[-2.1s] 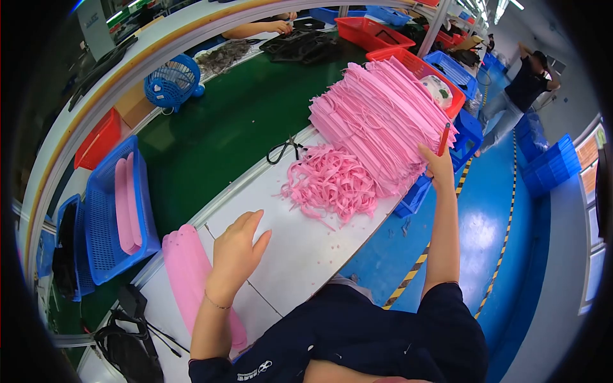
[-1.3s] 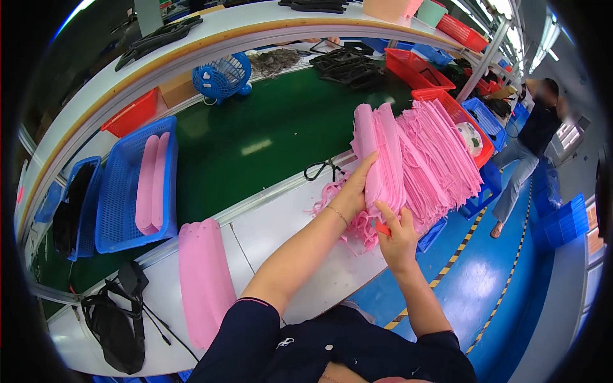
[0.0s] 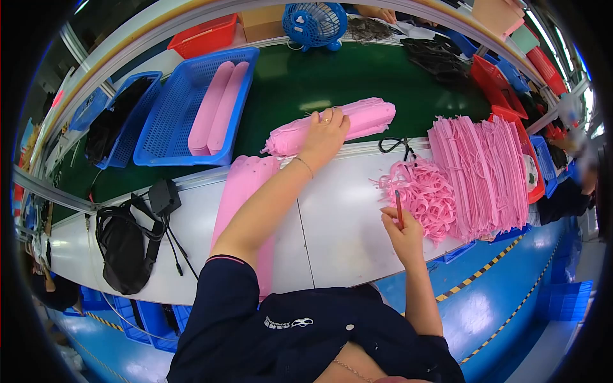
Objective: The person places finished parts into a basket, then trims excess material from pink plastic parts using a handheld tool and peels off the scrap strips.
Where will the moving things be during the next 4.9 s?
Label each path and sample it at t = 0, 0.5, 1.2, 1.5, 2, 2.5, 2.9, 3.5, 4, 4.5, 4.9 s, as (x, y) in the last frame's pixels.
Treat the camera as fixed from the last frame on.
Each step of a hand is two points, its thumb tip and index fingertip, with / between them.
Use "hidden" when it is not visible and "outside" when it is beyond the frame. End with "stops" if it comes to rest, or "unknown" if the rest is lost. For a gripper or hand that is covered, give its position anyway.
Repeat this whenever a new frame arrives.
red handheld trimming tool: (398, 209) (448, 190) (455, 229) (444, 226) (444, 228) (426, 256) (446, 262) (468, 217) (452, 220) (441, 229) (424, 253)
long rounded pink part: hidden (372, 164) (350, 224) (350, 226) (347, 228) (338, 233) (355, 236) (357, 231) (353, 234) (352, 239) (346, 241)
left hand: (337, 131)/(343, 119) (368, 190)/(381, 149) (351, 236)/(363, 199) (348, 242)/(360, 201) (345, 242)/(359, 202) (338, 237)/(361, 208) (345, 238)/(368, 214) (359, 248)/(368, 208) (361, 255)/(371, 214) stops
right hand: (385, 218)/(386, 211) (424, 189)/(412, 185) (439, 204)/(428, 197) (418, 205)/(421, 194) (418, 207)/(421, 196) (417, 215)/(411, 201) (428, 214)/(427, 202) (444, 196)/(440, 186) (420, 198)/(417, 188) (416, 200)/(418, 188) (416, 212)/(413, 196)

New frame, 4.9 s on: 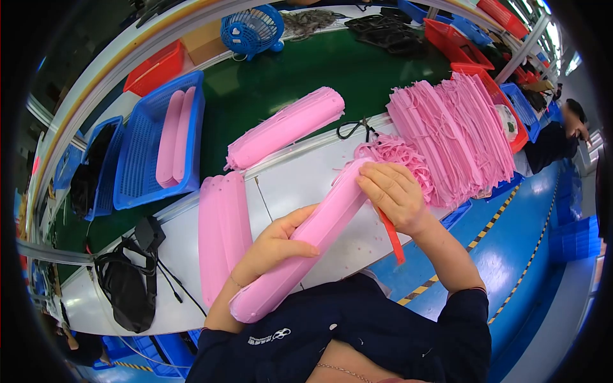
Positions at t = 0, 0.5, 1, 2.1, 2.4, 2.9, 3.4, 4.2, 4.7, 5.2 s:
red handheld trimming tool: (392, 235) (432, 173) (425, 181) (381, 200) (430, 211) (388, 216) (368, 194) (354, 188) (407, 205) (485, 160)
long rounded pink part: (305, 239) (309, 227) (332, 205) (272, 189) (168, 209) (215, 176) (218, 179) (237, 154) (228, 169) (279, 195)
thin pink scrap strip: hidden hidden hidden (313, 204) (299, 220) (312, 216) (319, 216) (324, 217) (327, 218) hidden
left hand: (320, 254)/(330, 210) (316, 238)/(317, 196) (336, 233)/(318, 179) (296, 219)/(257, 161) (129, 191)/(139, 152) (171, 153)/(192, 116) (167, 148)/(188, 115) (202, 129)/(220, 105) (179, 123)/(211, 103) (296, 174)/(264, 147)
right hand: (374, 193)/(364, 178) (409, 156)/(400, 148) (390, 162)/(379, 150) (344, 202)/(336, 199) (405, 200)/(404, 193) (354, 197)/(350, 189) (334, 215)/(349, 232) (310, 232)/(317, 227) (364, 214)/(375, 216) (447, 134)/(448, 143)

